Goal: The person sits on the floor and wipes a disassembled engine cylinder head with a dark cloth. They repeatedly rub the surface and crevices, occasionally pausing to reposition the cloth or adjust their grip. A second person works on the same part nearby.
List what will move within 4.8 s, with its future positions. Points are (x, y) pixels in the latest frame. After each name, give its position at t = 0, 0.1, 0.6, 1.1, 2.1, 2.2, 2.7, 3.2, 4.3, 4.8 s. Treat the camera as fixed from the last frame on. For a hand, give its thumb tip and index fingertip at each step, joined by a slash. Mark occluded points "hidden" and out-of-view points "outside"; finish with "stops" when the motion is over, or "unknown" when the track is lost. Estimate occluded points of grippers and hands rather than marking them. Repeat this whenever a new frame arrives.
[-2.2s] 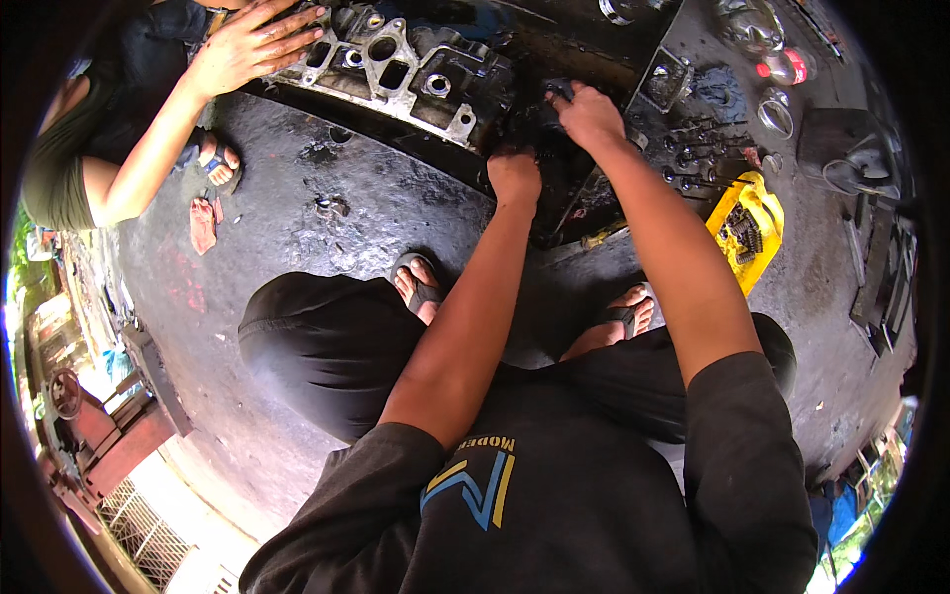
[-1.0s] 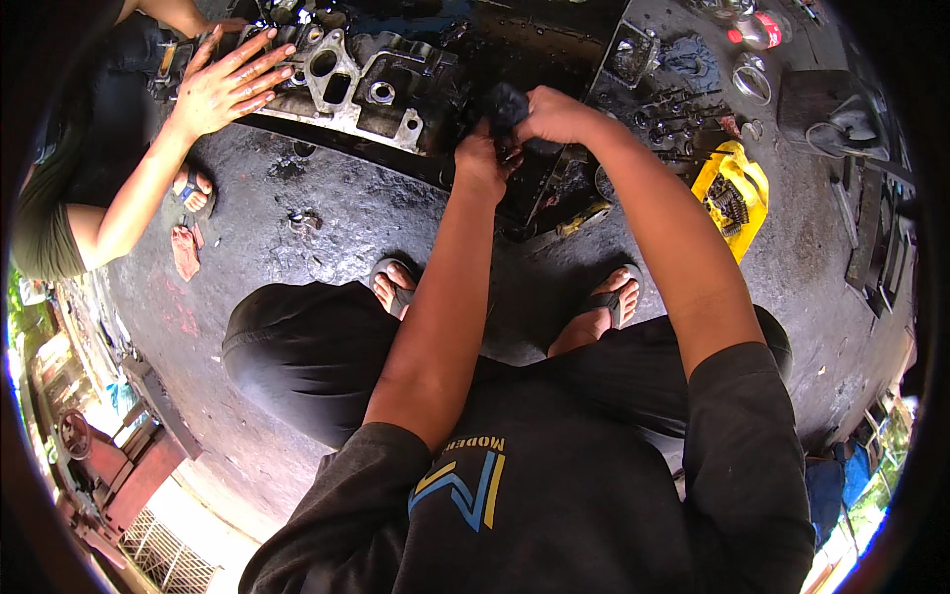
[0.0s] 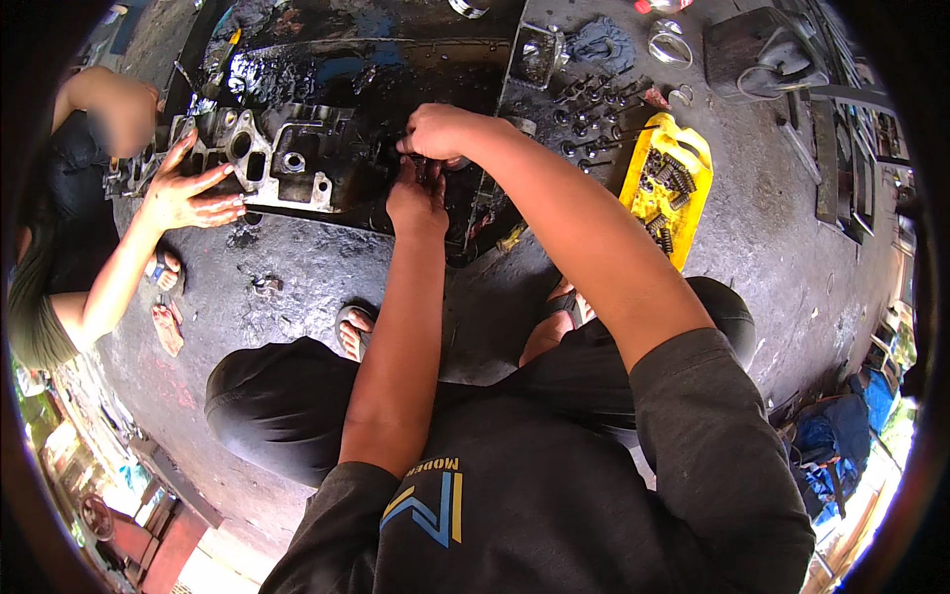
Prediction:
dark cloth: (456, 160) (456, 160) (456, 160) (456, 160) (456, 160) (456, 160) (456, 160) (437, 146) (407, 159) (421, 124)
small dark metal engine part: (416, 157) (424, 146) (631, 60) (612, 78) hidden hidden hidden hidden hidden hidden
left hand: (401, 157)/(413, 155) (401, 149)/(418, 147) (414, 170)/(422, 170) (416, 181)/(422, 179) (423, 183)/(427, 183) (424, 182)/(428, 182) (422, 188)/(436, 182) (436, 204)/(430, 197) (395, 168)/(409, 150) (418, 173)/(417, 169)
right hand: (407, 143)/(423, 135) (418, 132)/(429, 120) (633, 69)/(630, 50) (622, 77)/(612, 64) (660, 186)/(685, 179) (670, 186)/(681, 184) (585, 149)/(585, 127) (438, 167)/(445, 151) (426, 170)/(421, 140) (426, 135)/(443, 117)

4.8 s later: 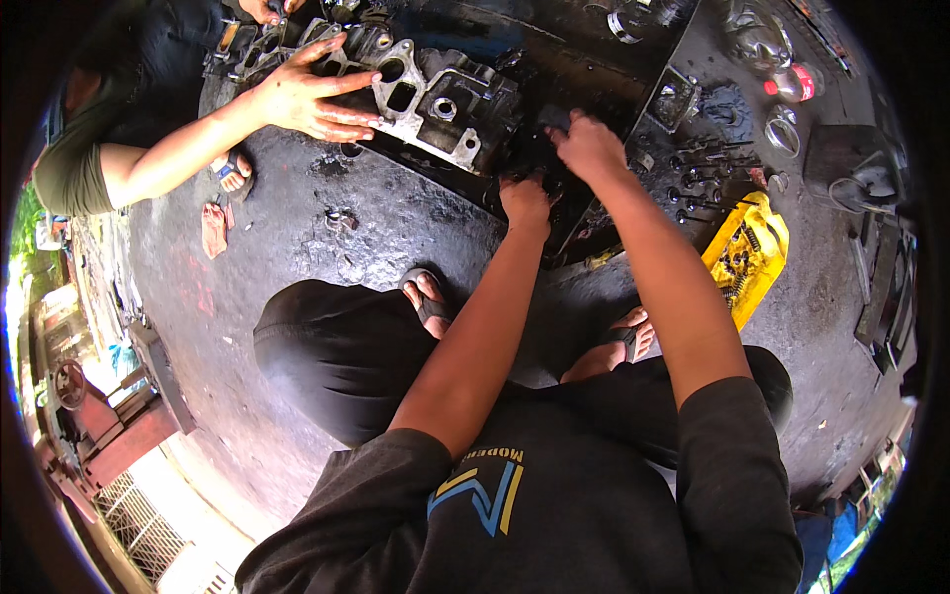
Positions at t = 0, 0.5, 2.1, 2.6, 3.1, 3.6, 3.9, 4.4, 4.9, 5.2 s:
dark cloth: (554, 122) (572, 144) (574, 122) (567, 123) (567, 137) (567, 137) (567, 137) (567, 137) (541, 146) (553, 149)
small dark metal engine part: (525, 172) (532, 176) (539, 171) (527, 177) (764, 88) (756, 137) (739, 142) hidden hidden hidden
left hand: (534, 166)/(532, 162) (527, 168)/(528, 158) (522, 158)/(534, 150) (515, 167)/(517, 161) (533, 163)/(538, 161) (500, 178)/(506, 176) (520, 189)/(520, 183) (543, 203)/(530, 189) (529, 197)/(520, 178) (533, 182)/(532, 179)
right hand: (554, 134)/(573, 123) (566, 157)/(567, 118) (554, 137)/(557, 136) (538, 142)/(562, 137) (753, 99)/(758, 89) (754, 143)/(758, 132) (742, 135)/(743, 132) (744, 111)/(749, 98) (549, 168)/(541, 131) (561, 165)/(561, 130)

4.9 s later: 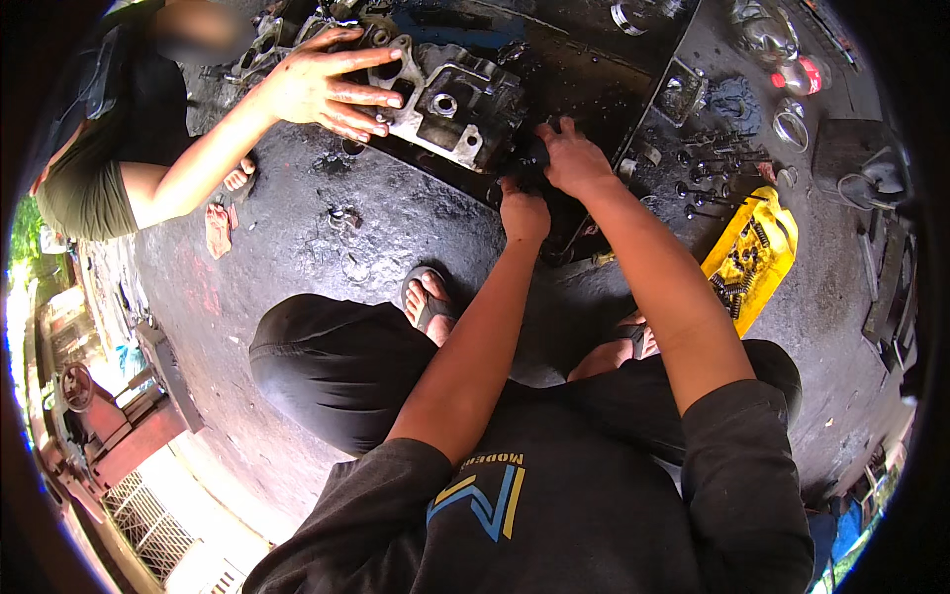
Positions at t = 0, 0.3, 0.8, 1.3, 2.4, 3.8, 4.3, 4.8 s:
dark cloth: (546, 141) (558, 144) (557, 129) (587, 132) (587, 105) (571, 122) (576, 124) (555, 151)
small dark metal engine part: hidden (527, 176) (553, 167) (564, 163) (551, 150) hidden hidden hidden
left hand: (535, 192)/(525, 173) (539, 177)/(537, 174) (532, 133)/(559, 133) (545, 135)/(556, 133) (530, 154)/(543, 151) (574, 209)/(568, 183) (540, 187)/(531, 182) (526, 141)/(547, 140)
right hand: (554, 163)/(546, 125) (566, 160)/(566, 124) (556, 147)/(566, 108) (579, 89)/(575, 111) (544, 129)/(561, 142) (592, 134)/(596, 95) (583, 171)/(565, 138) (571, 170)/(557, 132)

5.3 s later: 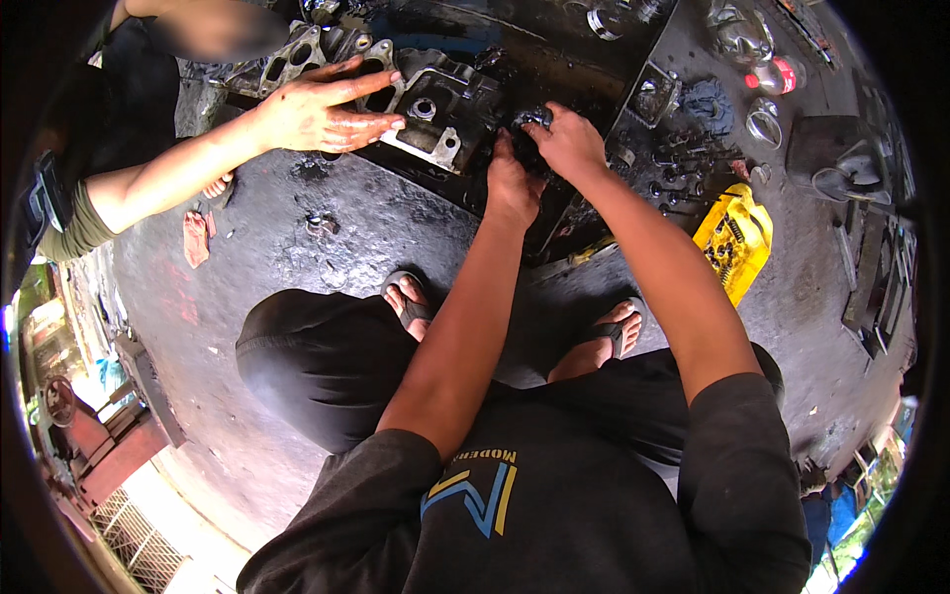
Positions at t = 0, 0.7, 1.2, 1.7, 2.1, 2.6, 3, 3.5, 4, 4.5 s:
dark cloth: (530, 134) (538, 106) (549, 107) (530, 120) stops
small dark metal engine part: (531, 166) (530, 146) (520, 164) (665, 107) (716, 148) (694, 155) hidden hidden hidden hidden
left hand: (505, 131)/(527, 126) (529, 140)/(527, 131) (516, 153)/(520, 148) (578, 136)/(590, 140) (537, 156)/(545, 161) (529, 171)/(531, 172) (529, 172)/(532, 172) (538, 183)/(541, 184) (534, 191)/(533, 193) (554, 182)/(567, 186)
right hand: (528, 130)/(545, 112) (524, 113)/(523, 130) (526, 124)/(547, 135) (671, 124)/(675, 108) (716, 159)/(717, 140) (700, 162)/(700, 142) (715, 158)/(714, 144) (730, 237)/(731, 237) (705, 219)/(718, 207) (709, 186)/(719, 183)

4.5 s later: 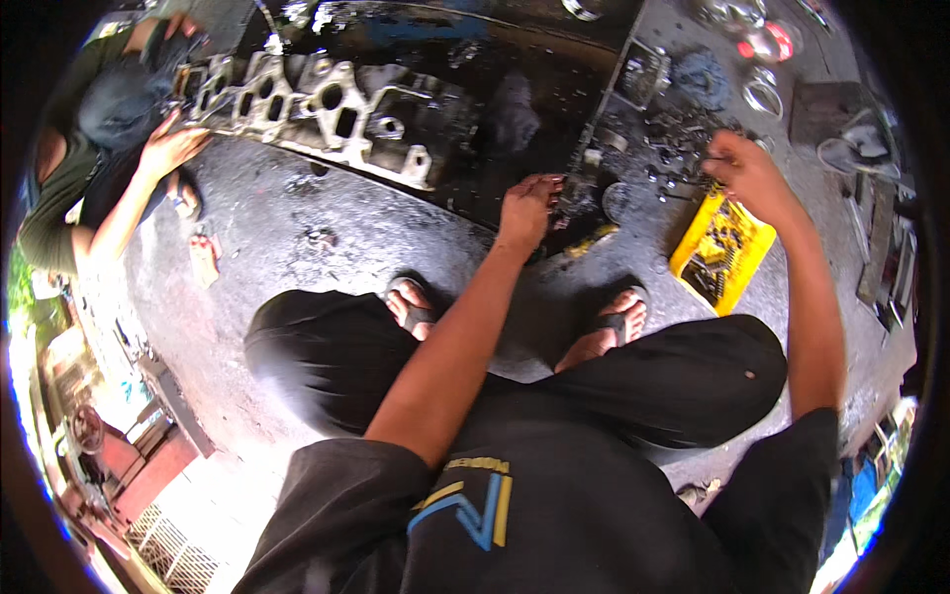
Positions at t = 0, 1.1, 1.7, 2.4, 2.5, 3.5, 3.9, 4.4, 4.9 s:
dark cloth: (514, 111) (531, 153) (499, 163) (504, 118) (505, 114) (495, 155) (494, 130) (506, 127) (527, 105)
left hand: (544, 177)/(558, 178) (486, 169)/(502, 159) (486, 149)/(511, 138) (477, 158)/(493, 147) (480, 165)/(492, 156) (489, 151)/(510, 142) (515, 167)/(502, 155) (503, 154)/(517, 145) (483, 158)/(495, 154)
right hand: (704, 169)/(715, 165) (524, 156)/(534, 127) (506, 165)/(517, 153) (506, 136)/(515, 116) (514, 132)/(522, 103) (510, 162)/(508, 148) (505, 146)/(510, 133) (507, 154)/(513, 129) (502, 115)/(527, 121)

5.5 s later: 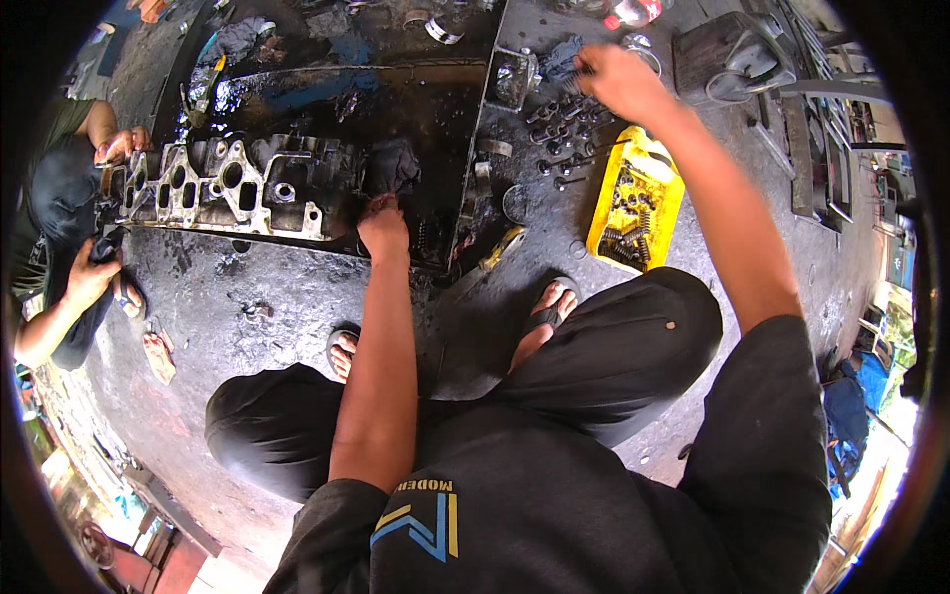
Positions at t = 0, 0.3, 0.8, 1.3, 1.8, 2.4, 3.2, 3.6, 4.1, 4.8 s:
dark cloth: (392, 166) (392, 166) (392, 166) (396, 166) (419, 160) (381, 173) (387, 148) (379, 171) (381, 173) (408, 175)
small dark metal engine part: (579, 67) (589, 117) (570, 138) hidden hidden hidden hidden hidden hidden hidden
small dark metal engine part: hidden hidden hidden hidden hidden (394, 208) hidden hidden (394, 211) (596, 95)
left hand: (387, 195)/(393, 194) (400, 219)/(397, 215) (438, 236)/(416, 219) (429, 228)/(420, 224) (410, 224)/(410, 221) (368, 187)/(389, 175) (388, 184)/(397, 178) (392, 194)/(391, 184) (372, 202)/(380, 196) (403, 198)/(406, 199)
right hand: (577, 82)/(574, 63) (591, 131)/(587, 112) (587, 144)/(577, 129) (434, 161)/(417, 137) (412, 207)/(403, 168) (391, 193)/(398, 168) (376, 156)/(397, 163) (366, 187)/(387, 179) (378, 176)/(403, 169) (601, 102)/(595, 85)

